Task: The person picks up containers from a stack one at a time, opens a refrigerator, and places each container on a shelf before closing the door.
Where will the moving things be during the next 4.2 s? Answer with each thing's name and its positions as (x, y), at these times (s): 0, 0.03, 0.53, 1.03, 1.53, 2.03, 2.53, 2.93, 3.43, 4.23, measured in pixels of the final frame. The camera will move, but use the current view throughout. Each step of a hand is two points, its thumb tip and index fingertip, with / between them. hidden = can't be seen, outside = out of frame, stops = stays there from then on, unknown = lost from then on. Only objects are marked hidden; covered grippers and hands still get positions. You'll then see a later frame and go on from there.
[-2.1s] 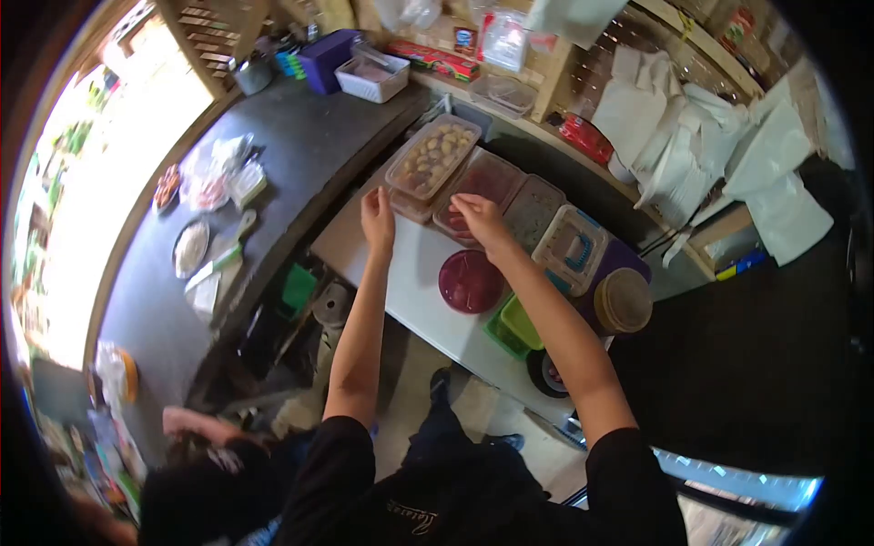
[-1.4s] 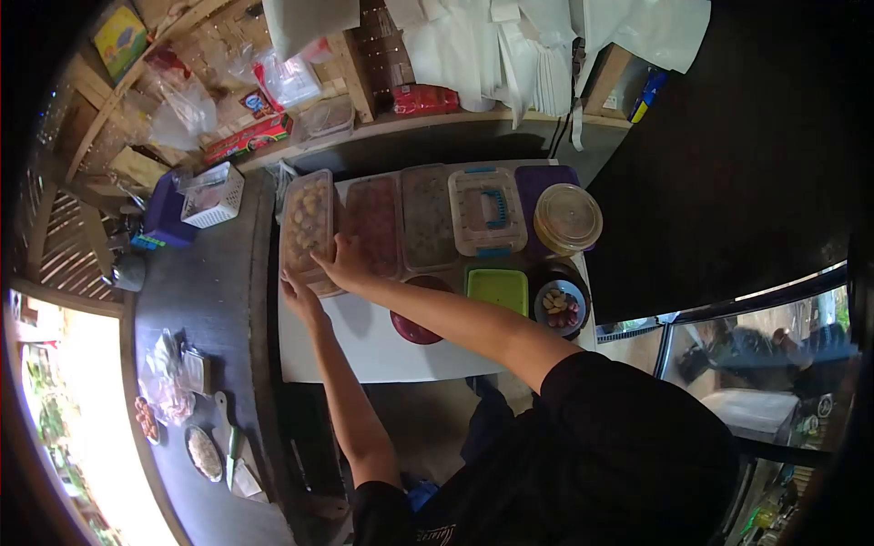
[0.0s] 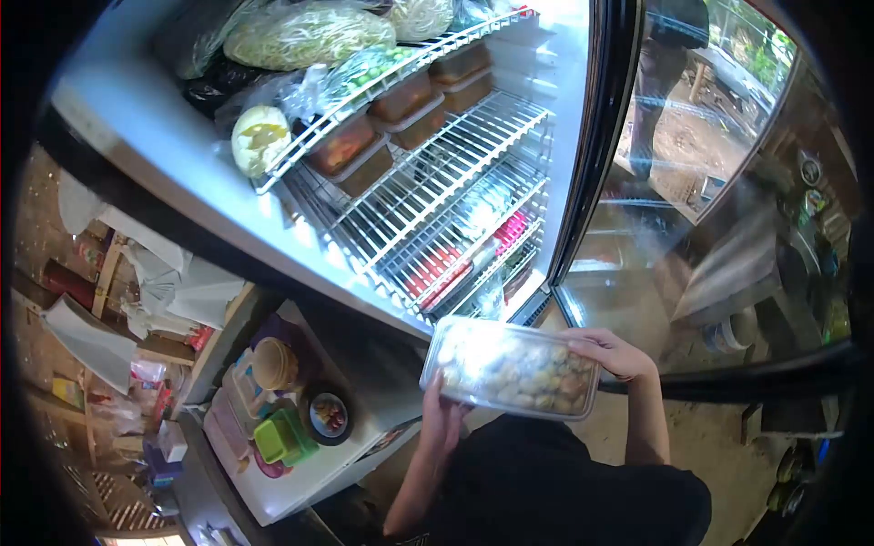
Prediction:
clear container of round yellowish balls: (511, 369) (519, 354) (482, 192) (479, 162) hidden hidden hidden hidden hidden hidden
clear container of yellow pieces: (221, 460) (221, 460) (221, 460) (221, 460) (221, 460) (221, 460) (221, 460) (221, 460) (214, 457) (201, 474)
left hand: (431, 372)/(449, 356) (445, 357)/(460, 343) (497, 218)/(468, 205) (481, 185)/(474, 186) (469, 179)/(463, 181) (485, 194)/(487, 189) (333, 434)/(344, 414) (236, 498)/(240, 487) (223, 474)/(226, 476) (221, 504)/(223, 496)
right hand: (569, 345)/(554, 339) (579, 333)/(564, 329) (523, 180)/(512, 192) (507, 156)/(512, 154) (487, 175)/(482, 163) (478, 170)/(479, 169) (424, 396)/(414, 386) (245, 496)/(249, 494) (226, 467)/(232, 462) (214, 480)/(217, 472)

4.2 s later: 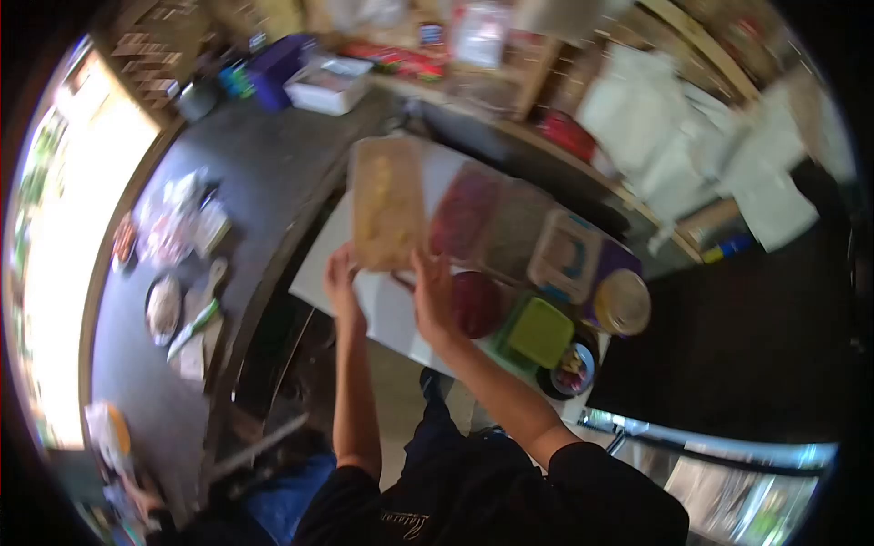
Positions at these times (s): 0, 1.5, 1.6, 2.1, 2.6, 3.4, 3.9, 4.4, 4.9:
clear container of yellow pieces: (388, 203) (734, 425) (739, 414) hidden hidden hidden hidden hidden hidden
clear container of pink food: (466, 212) (466, 212) (466, 212) (466, 212) (466, 212) (466, 212) (466, 212) (455, 208) (437, 200)
left hand: (339, 256)/(348, 247) (733, 455)/(739, 429) (741, 442)/(742, 418) (735, 412)/(737, 401) (739, 407)/(740, 395) (649, 435)/(648, 424) (428, 229)/(417, 229) (409, 223)/(417, 229) (395, 230)/(405, 235)
right hand: (417, 253)/(421, 243) (742, 446)/(738, 440) (746, 436)/(742, 431) (749, 409)/(747, 405) (747, 406)/(746, 401) (665, 435)/(661, 428) (488, 282)/(484, 270) (452, 253)/(465, 251) (438, 229)/(448, 235)

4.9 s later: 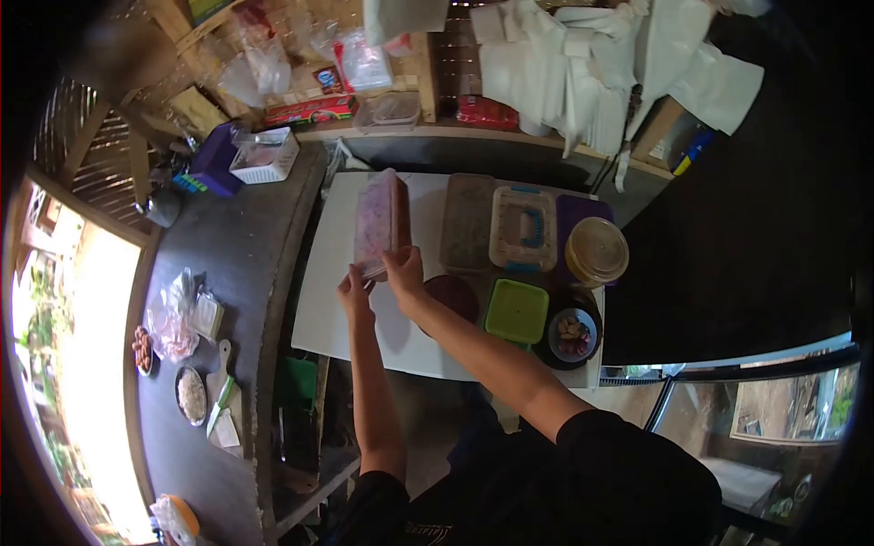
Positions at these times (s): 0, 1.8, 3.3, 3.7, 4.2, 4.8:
clear container of pink food: (381, 224) (738, 283) hidden hidden hidden hidden
clear container of chopped greens: (467, 222) (467, 222) (467, 222) (467, 224) (449, 220) (496, 240)
left hand: (351, 265)/(364, 266) (762, 308)/(754, 300) (449, 265)/(438, 266) (446, 244)/(432, 253) (419, 226)/(424, 241) (462, 291)/(466, 296)
right hand: (382, 251)/(397, 252) (751, 301)/(757, 296) (583, 299)/(577, 285) (526, 259)/(522, 249) (499, 243)/(497, 237) (544, 297)/(546, 266)

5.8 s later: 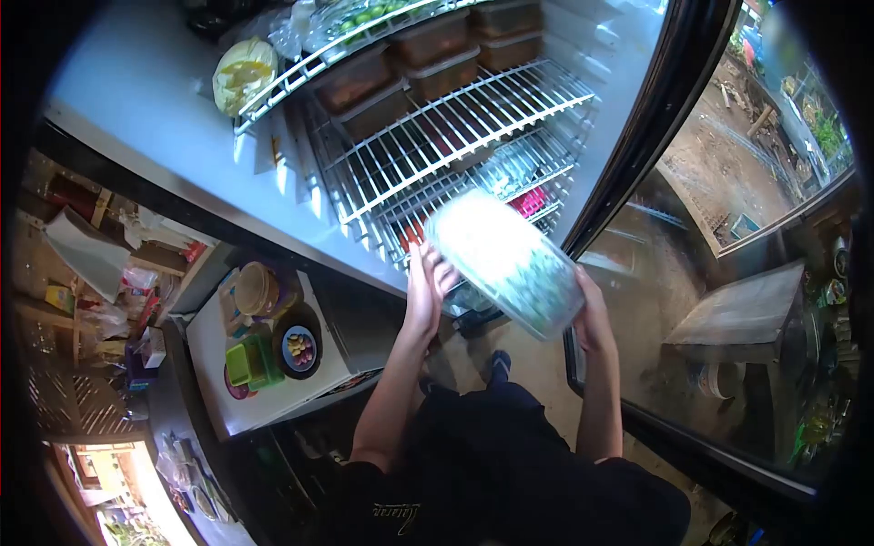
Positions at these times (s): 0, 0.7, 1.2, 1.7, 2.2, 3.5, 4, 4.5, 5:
clear container of chopped greens: (504, 263) (473, 139) hidden hidden hidden hidden hidden hidden hidden
left hand: (412, 247)/(436, 240) (440, 152)/(439, 156) (446, 138)/(444, 143) (454, 226)/(445, 205) (310, 371)/(316, 355) (240, 310)/(255, 315) (243, 317)/(257, 311) stops
right hand: (581, 269)/(557, 267) (508, 134)/(506, 135) (477, 113)/(480, 112) (506, 147)/(497, 139) (369, 326)/(367, 326) (250, 270)/(272, 261) (270, 267)/(280, 271) (259, 276)/(267, 283) (264, 278)/(270, 285)

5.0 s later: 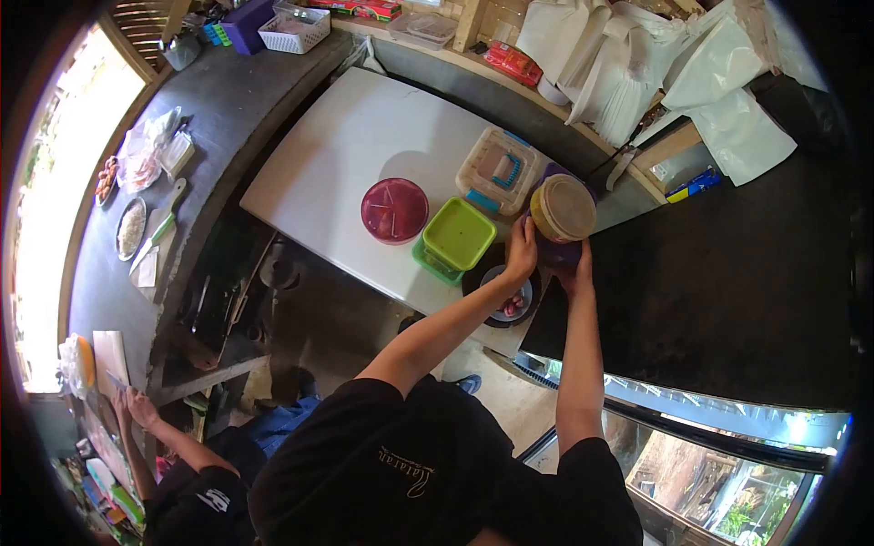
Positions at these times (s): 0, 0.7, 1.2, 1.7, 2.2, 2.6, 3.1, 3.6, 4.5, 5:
purple-lidded box: (557, 225) (572, 255) (599, 321) (609, 439) (672, 431) (685, 434) (697, 415) (693, 379) (709, 364) (711, 344)
round clear-lidded tub: (563, 209) (583, 243) (597, 315) (591, 443) (664, 425) (682, 419) (699, 392) (707, 343) (712, 336) hidden
left hand: (527, 218)/(526, 214) (548, 232)/(537, 231) (563, 316)/(568, 300) (556, 453)/(555, 436) (647, 431)/(645, 412) (664, 433)/(663, 420) (690, 406)/(683, 386) (690, 356)/(686, 348) (688, 364)/(685, 335) (676, 334)/(668, 316)
right hand: (587, 232)/(562, 227) (601, 274)/(577, 260) (611, 346)/(595, 332) (623, 458)/(615, 442) (672, 443)/(667, 431) (686, 437)/(679, 426) (699, 408)/(692, 397) (699, 365)/(688, 367) (709, 336)/(720, 329) (703, 332)/(716, 328)

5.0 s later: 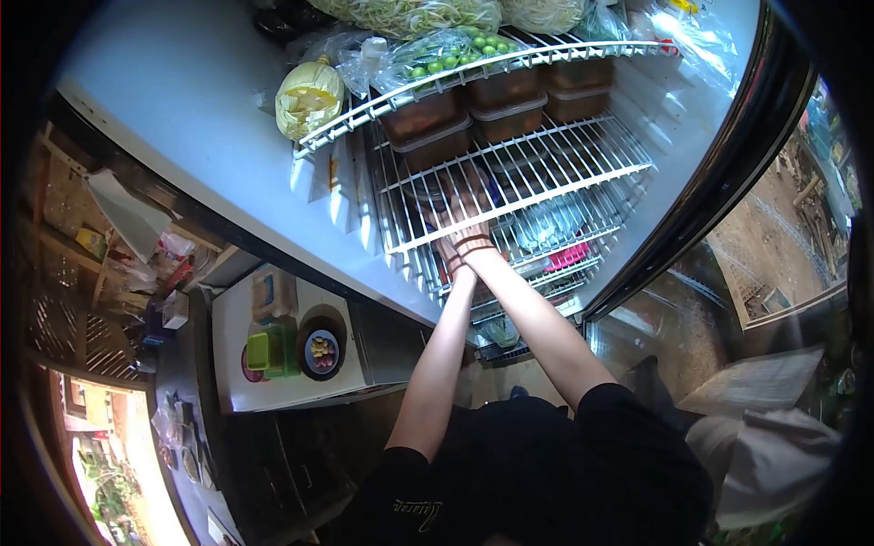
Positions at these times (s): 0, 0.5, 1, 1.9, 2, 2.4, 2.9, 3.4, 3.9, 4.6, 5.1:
purple-lidded box: (457, 198) hidden hidden hidden hidden hidden hidden (433, 205) stops
clear box with blue handle: (272, 293) (272, 293) (272, 293) (269, 293) (272, 292) (265, 294) (256, 287) (292, 369) (544, 333) (581, 118) (584, 122)
left hand: (466, 224)/(448, 221) (455, 228)/(449, 222) (404, 377)/(400, 360) (256, 305)/(257, 309) (260, 305)/(263, 310) (253, 304)/(263, 306) (241, 300)/(247, 302) (252, 388)/(271, 361) (459, 369)/(471, 317) (521, 100)/(536, 107) (532, 111)/(522, 120)
right hand: (435, 205)/(451, 177) (453, 212)/(448, 191) (455, 326)/(453, 324) (271, 299)/(291, 294) (272, 302)/(292, 293) (264, 299)/(276, 295) (258, 293)/(270, 292) (292, 388)/(313, 361) (579, 388)/(584, 336) (601, 139)/(609, 157) (598, 159)/(609, 154)

